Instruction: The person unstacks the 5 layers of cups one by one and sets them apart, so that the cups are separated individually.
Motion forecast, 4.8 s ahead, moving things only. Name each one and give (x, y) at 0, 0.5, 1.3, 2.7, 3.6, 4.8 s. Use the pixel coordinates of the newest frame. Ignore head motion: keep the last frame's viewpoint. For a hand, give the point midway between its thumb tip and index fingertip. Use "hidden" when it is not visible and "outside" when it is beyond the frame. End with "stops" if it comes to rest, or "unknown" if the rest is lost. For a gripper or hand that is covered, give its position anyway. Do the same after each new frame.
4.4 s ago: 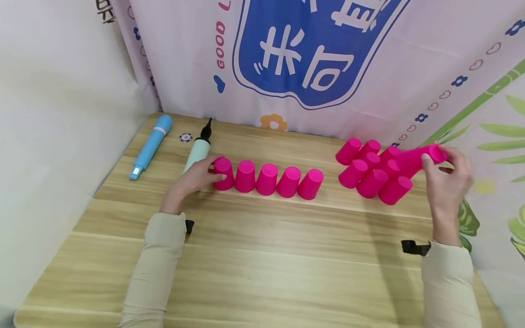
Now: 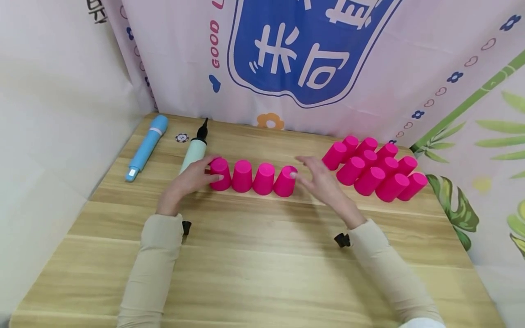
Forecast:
pink plastic cup: (285, 180) (289, 180) (334, 171) stops
pink plastic cup: (264, 179) (264, 179) (264, 179) (264, 179) (336, 188) (341, 184)
right hand: (290, 166) (284, 174) (331, 162) (254, 172) (329, 178) (326, 167)

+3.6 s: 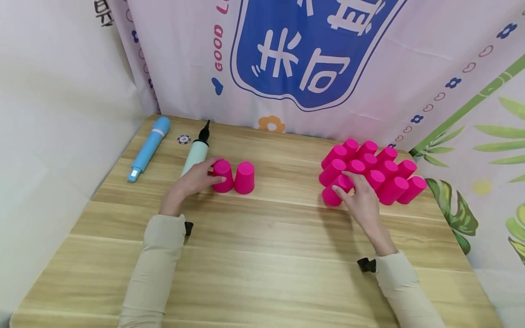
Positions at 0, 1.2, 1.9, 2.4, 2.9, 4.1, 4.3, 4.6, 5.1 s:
pink plastic cup: (336, 190) (341, 186) (347, 188) stops
pink plastic cup: (244, 178) (244, 178) (244, 179) (245, 179) (286, 181) (378, 201) (374, 202) (370, 200) (367, 201)
right hand: (330, 180) (327, 169) (236, 172) (237, 172) (279, 174) (375, 191) (372, 191) (368, 191) (365, 193)

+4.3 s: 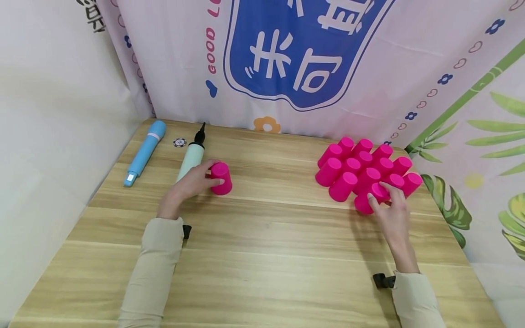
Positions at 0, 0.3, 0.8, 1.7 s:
pink plastic cup: (221, 179) (221, 179) (222, 178) (299, 186)
left hand: (216, 173) (216, 172) (218, 172) (290, 180)

